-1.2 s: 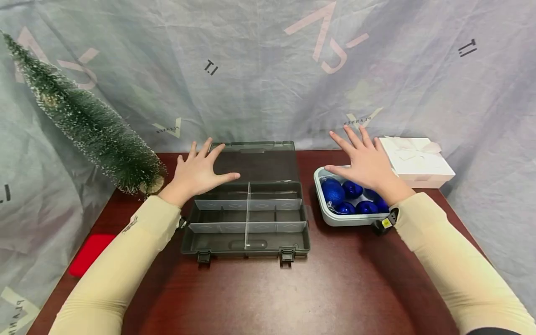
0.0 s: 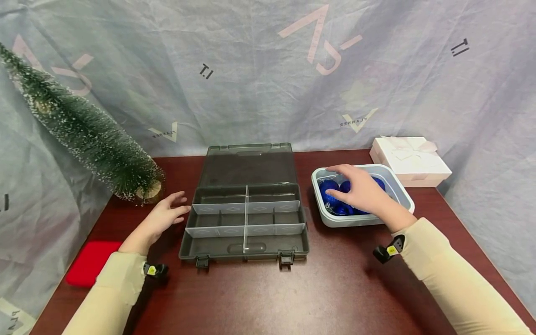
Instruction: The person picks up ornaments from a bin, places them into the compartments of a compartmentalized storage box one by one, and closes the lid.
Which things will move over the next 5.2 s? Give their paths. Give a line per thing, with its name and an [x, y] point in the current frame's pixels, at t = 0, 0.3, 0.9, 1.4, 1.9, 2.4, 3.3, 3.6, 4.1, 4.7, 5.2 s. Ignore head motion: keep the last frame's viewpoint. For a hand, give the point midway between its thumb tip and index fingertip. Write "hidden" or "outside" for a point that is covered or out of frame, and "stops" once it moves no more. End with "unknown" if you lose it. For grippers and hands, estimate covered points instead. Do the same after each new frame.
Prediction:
glittery blue ball ornament: [330, 192] [331, 191] [331, 192] [327, 178] [292, 170] [263, 173] [227, 188] [227, 191] [224, 195] [225, 197] [226, 199]
right hand: [330, 181] [331, 190] [334, 192] [329, 176] [294, 169] [265, 173] [228, 188] [228, 190] [225, 194] [226, 193] [236, 193]

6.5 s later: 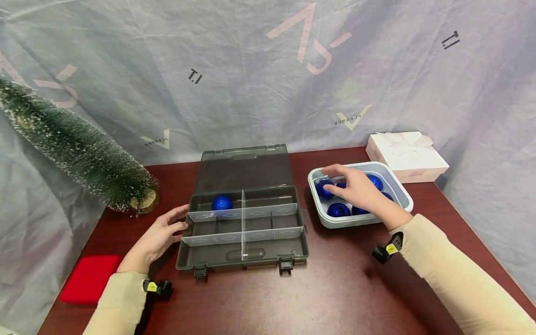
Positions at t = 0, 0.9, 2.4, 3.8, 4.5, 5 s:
matte blue ball ornament: [325, 189] [326, 188] [319, 174] [274, 188] [270, 197] [268, 199]
right hand: [325, 180] [326, 186] [322, 173] [275, 187] [271, 196] [271, 196]

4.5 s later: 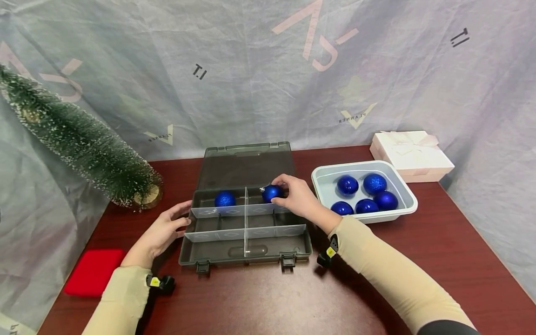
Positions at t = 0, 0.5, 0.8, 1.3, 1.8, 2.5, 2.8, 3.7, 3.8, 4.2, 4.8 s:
matte blue ball ornament: [273, 195] [271, 197] [269, 196] [258, 197] stops
shiny blue ball ornament: [342, 209] [342, 209] [342, 209] [342, 209] [342, 209] [342, 209] [341, 209] [337, 197] [337, 194] [336, 188] [314, 191]
right hand: [274, 193] [274, 193] [277, 191] [284, 188] [321, 189] [341, 203] [341, 208] [338, 195] [339, 192] [339, 185] [316, 188]

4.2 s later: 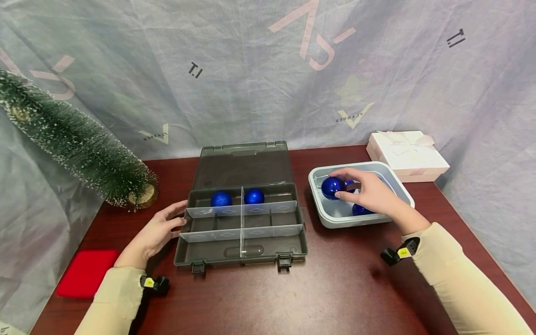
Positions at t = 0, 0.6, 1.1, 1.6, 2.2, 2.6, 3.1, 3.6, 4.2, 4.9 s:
shiny blue ball ornament: [332, 188] [310, 191] [282, 199] [255, 205] [222, 214] [206, 219] [203, 219] stops
right hand: [335, 185] [313, 188] [284, 196] [256, 205] [222, 214] [206, 218] [202, 217] [203, 219] [206, 222] [229, 207]

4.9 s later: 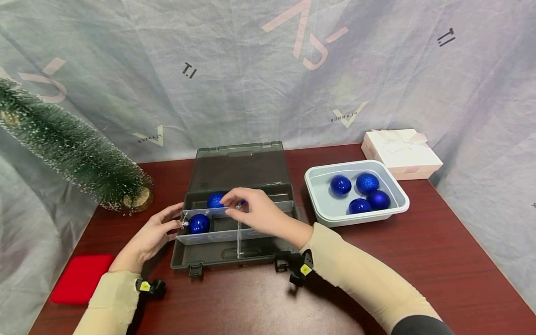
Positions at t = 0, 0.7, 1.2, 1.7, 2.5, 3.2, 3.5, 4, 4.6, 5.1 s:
shiny blue ball ornament: [340, 186] [340, 186] [340, 186] [341, 185] [339, 184] [329, 176] [319, 176] [300, 180] [270, 187] [242, 201]
right hand: [226, 208] [302, 186] [339, 174] [341, 178] [341, 181] [331, 174] [323, 173] [305, 179] [274, 185] [246, 200]

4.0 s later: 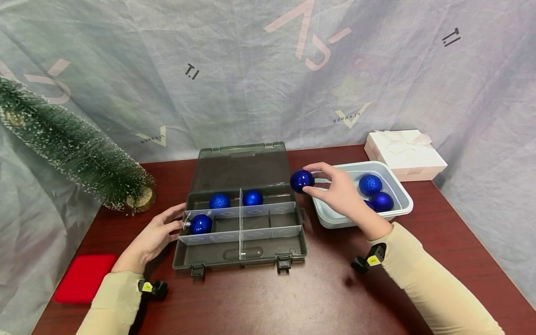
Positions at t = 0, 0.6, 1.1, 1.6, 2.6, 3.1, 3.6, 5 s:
shiny blue ball ornament: [302, 181] [272, 188] [244, 202] [226, 218] [228, 222] stops
right hand: [307, 180] [276, 186] [248, 200] [230, 217] [231, 220] [240, 213] [283, 189] [365, 177]

